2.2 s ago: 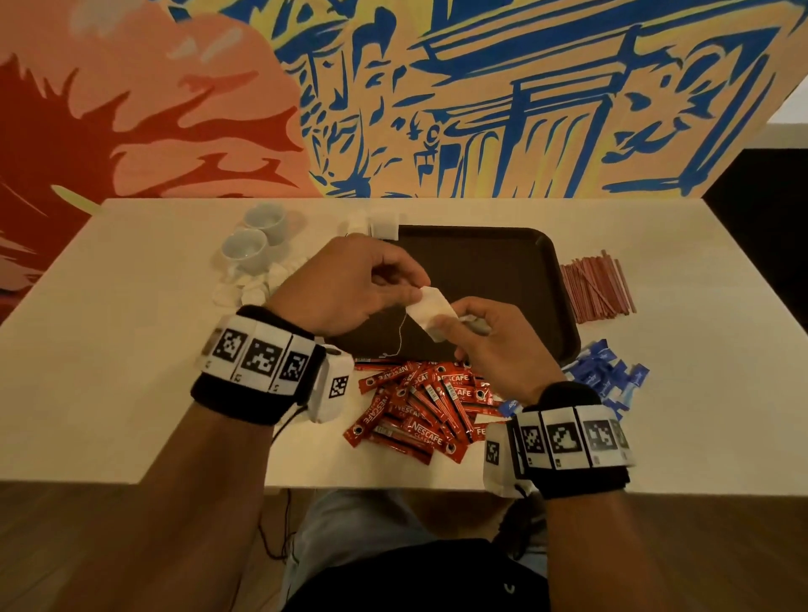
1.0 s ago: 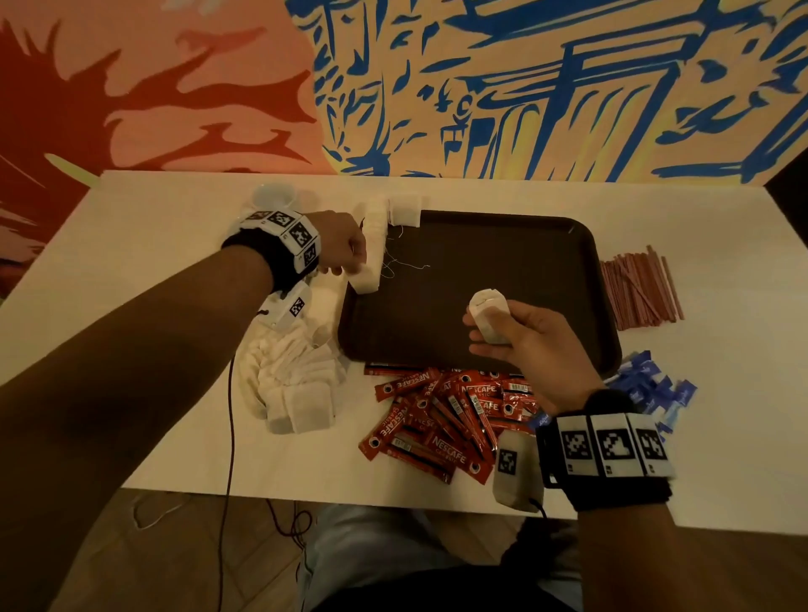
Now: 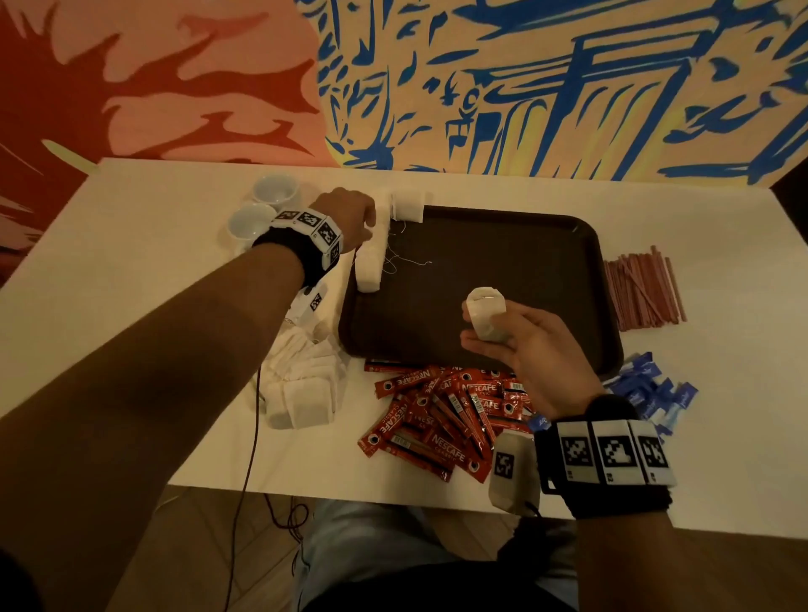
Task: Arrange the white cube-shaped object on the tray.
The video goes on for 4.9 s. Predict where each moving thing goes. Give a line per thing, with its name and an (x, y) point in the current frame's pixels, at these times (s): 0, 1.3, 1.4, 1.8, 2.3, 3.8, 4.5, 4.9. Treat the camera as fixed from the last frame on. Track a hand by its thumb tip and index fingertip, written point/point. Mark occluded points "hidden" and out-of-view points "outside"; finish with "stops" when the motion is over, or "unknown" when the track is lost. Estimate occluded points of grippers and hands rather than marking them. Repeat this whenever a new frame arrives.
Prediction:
white tea bag: (486, 313) (427, 363) (413, 320) (354, 266) (357, 285) hidden hidden hidden
bunch of white tea bags: hidden hidden hidden hidden hidden (300, 258) (283, 231) (287, 253)
white tea bag: hidden hidden hidden hidden hidden (242, 276) (206, 267) (256, 260)
left hand: (371, 232)/(370, 223) (418, 324)/(419, 323) (400, 285)/(402, 288) (361, 253)/(356, 256) (366, 263)/(363, 263) (248, 290)/(229, 280) (214, 262)/(213, 266) (237, 257)/(241, 249)
right hand: (493, 311)/(472, 302) (432, 355)/(424, 349) (428, 338)/(418, 311) (418, 358)/(414, 338) (385, 312)/(376, 302) (284, 267)/(324, 241) (272, 244)/(281, 239) (266, 240)/(261, 252)

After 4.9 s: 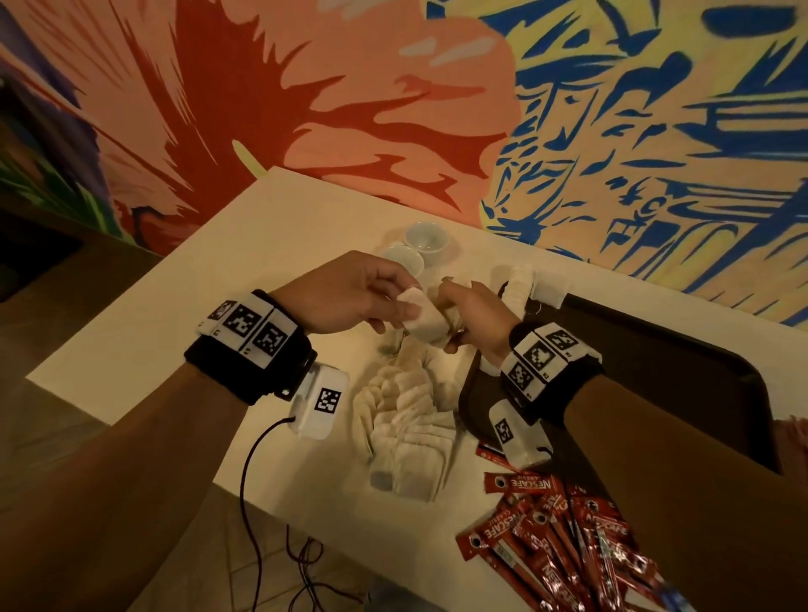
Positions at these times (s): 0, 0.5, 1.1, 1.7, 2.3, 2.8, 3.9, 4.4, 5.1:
bunch of white tea bags: (451, 315) (450, 389) (460, 289) (449, 286) (438, 283) (417, 300) (493, 301) (638, 396) (691, 505)
white tea bag: (423, 315) (432, 365) hidden hidden hidden hidden hidden hidden hidden
small stack of white tea bags: (390, 331) (390, 331) (390, 331) (390, 331) (383, 328) (385, 336) (424, 309) (573, 413) (634, 496)
left hand: (416, 313)/(417, 303) (419, 388)/(431, 362) (356, 315)/(342, 307) (368, 316)/(347, 306) (367, 322)/(370, 322) (382, 327)/(380, 327) (419, 299)/(418, 298) (584, 419)/(592, 415) (658, 475)/(672, 465)
right hand: (435, 297)/(426, 307) (416, 374)/(413, 383) (439, 298)/(451, 300) (428, 303)/(455, 293) (424, 302)/(430, 301) (401, 317)/(408, 317) (450, 298)/(453, 304) (592, 374)/(573, 368) (664, 480)/(631, 466)

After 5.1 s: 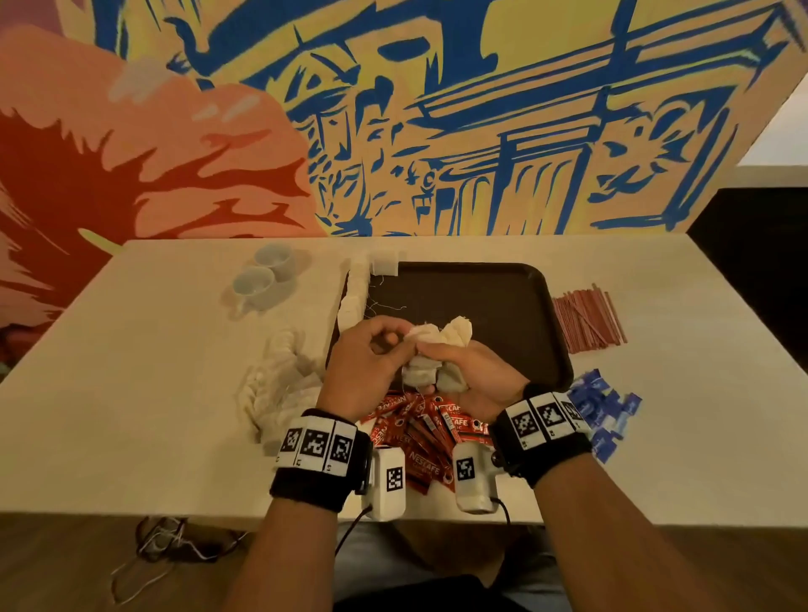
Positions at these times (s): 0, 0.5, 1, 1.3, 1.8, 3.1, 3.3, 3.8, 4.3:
bunch of white tea bags: (439, 351) (469, 340) (498, 345) (484, 337) (469, 341) (477, 342) (476, 343) (475, 341) (468, 344)
white tea bag: hidden (444, 329) (445, 338) (425, 331) (423, 330) (347, 331) stops
left hand: (415, 340)/(417, 330) (414, 321)/(426, 327) (434, 339)/(439, 339) (417, 331)/(421, 328) (417, 335)/(420, 321) (346, 319)/(348, 316) (345, 325)/(349, 325) (352, 313)/(350, 309) (343, 348)/(344, 326)
right hand: (417, 342)/(402, 343) (440, 338)/(434, 333) (466, 332)/(466, 336) (451, 331)/(452, 325) (433, 343)/(431, 339) (454, 320)/(438, 335) (453, 323)/(437, 336) (453, 323)/(437, 335) (446, 325)/(430, 335)

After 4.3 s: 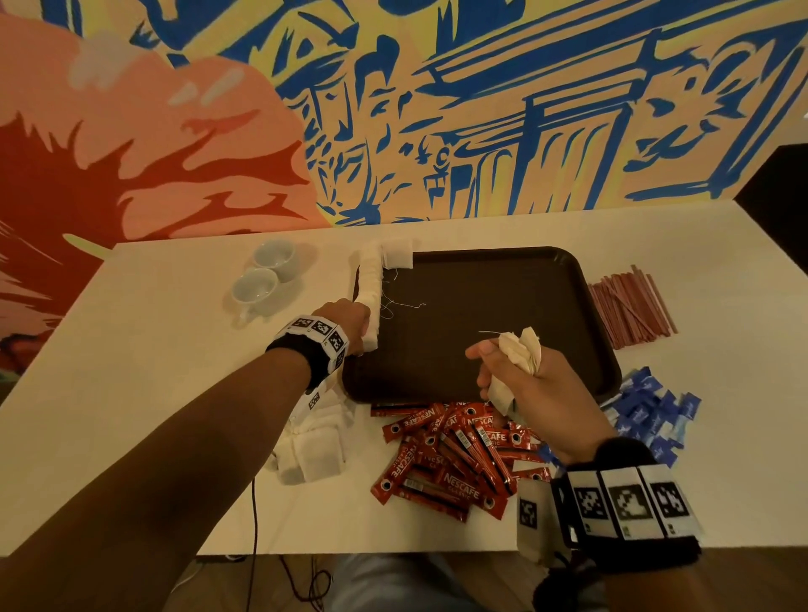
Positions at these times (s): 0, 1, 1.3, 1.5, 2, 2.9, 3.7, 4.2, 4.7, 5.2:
bunch of white tea bags: (514, 363) (512, 386) (521, 384) (525, 378) (546, 374) (530, 382) (522, 384) (538, 379) (536, 382) (526, 378)
white tea bag: hidden (476, 405) (481, 405) (483, 401) (492, 416) (458, 386) (459, 393) (374, 318) (362, 350) (364, 352)
left hand: (360, 356)/(359, 331) (439, 379)/(437, 362) (479, 414)/(470, 375) (489, 406)/(482, 373) (495, 422)/(491, 427) (448, 385)/(453, 377) (433, 386)/(440, 372) (362, 298)/(364, 299) (362, 329)/(363, 327) (360, 314)/(359, 313)
right hand: (487, 342)/(466, 353) (480, 376)/(455, 374) (482, 374)/(473, 391) (490, 370)/(478, 387) (495, 378)/(492, 380) (480, 397)/(477, 386) (480, 396)/(478, 393) (521, 340)/(481, 367) (509, 353)/(492, 378) (500, 352)/(484, 373)

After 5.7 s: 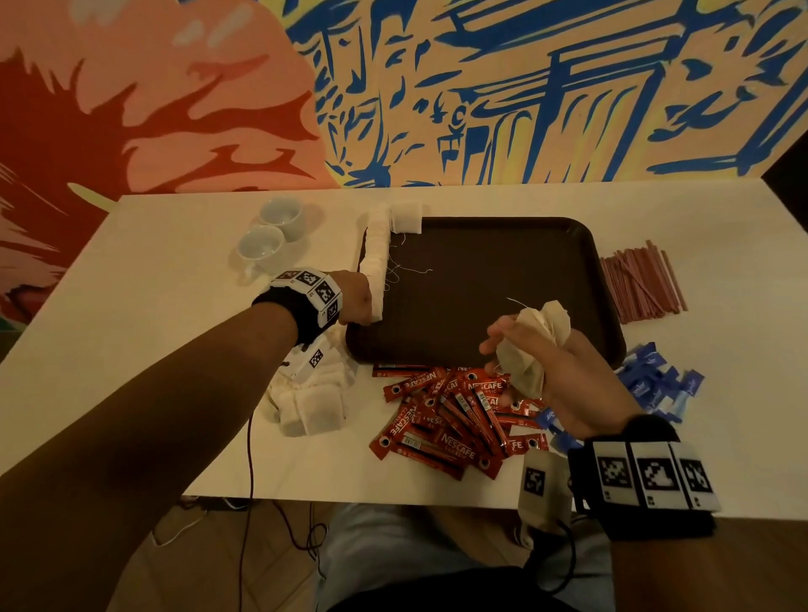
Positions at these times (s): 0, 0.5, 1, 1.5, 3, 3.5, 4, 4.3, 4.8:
bunch of white tea bags: (533, 343) (551, 329) (557, 341) (576, 318) (523, 263) (505, 261) (510, 294) (512, 286) (530, 255)
white tea bag: hidden hidden (512, 349) (530, 333) (367, 310) (367, 320) (367, 320) hidden hidden
left hand: (369, 317)/(358, 316) (440, 292)/(446, 291) (486, 337)/(494, 325) (510, 343)/(521, 321) (366, 308)/(361, 309) (357, 309)/(358, 298) (366, 274)/(350, 267) (415, 262)/(404, 262) (486, 251)/(484, 232)
right hand: (508, 320)/(488, 330) (537, 312)/(507, 299) (521, 332)/(515, 343) (536, 306)/(532, 318) (497, 238)/(486, 258) (484, 237)/(470, 260) (486, 275)/(473, 282) (507, 277)/(467, 279) (496, 242)/(476, 239)

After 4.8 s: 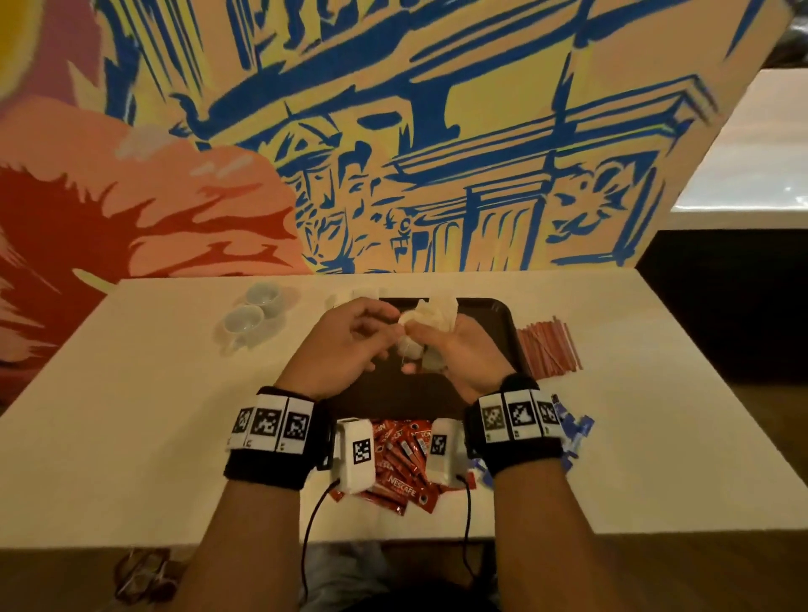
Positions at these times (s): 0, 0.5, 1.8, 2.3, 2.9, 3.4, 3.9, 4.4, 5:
bunch of white tea bags: (429, 329) (445, 334) (448, 345) (435, 350) (435, 362) (449, 371) (447, 374) (443, 373) (421, 373)
white tea bag: (409, 337) (395, 330) (370, 366) (390, 360) (341, 349) (327, 383) (328, 388) (328, 388) hidden
left hand: (399, 327)/(399, 315) (389, 333)/(385, 332) (366, 353)/(373, 348) (373, 352)/(376, 342) (333, 335)/(337, 333) (320, 366)/(332, 371) (318, 362)/(332, 367) (333, 334)/(332, 330) (394, 391)/(394, 379)
right hand: (406, 321)/(397, 319) (414, 312)/(401, 319) (416, 328)/(416, 325) (399, 358)/(405, 363) (413, 351)/(405, 366) (436, 344)/(416, 373) (426, 354)/(415, 370) (437, 369)/(409, 370) (405, 371)/(400, 375)

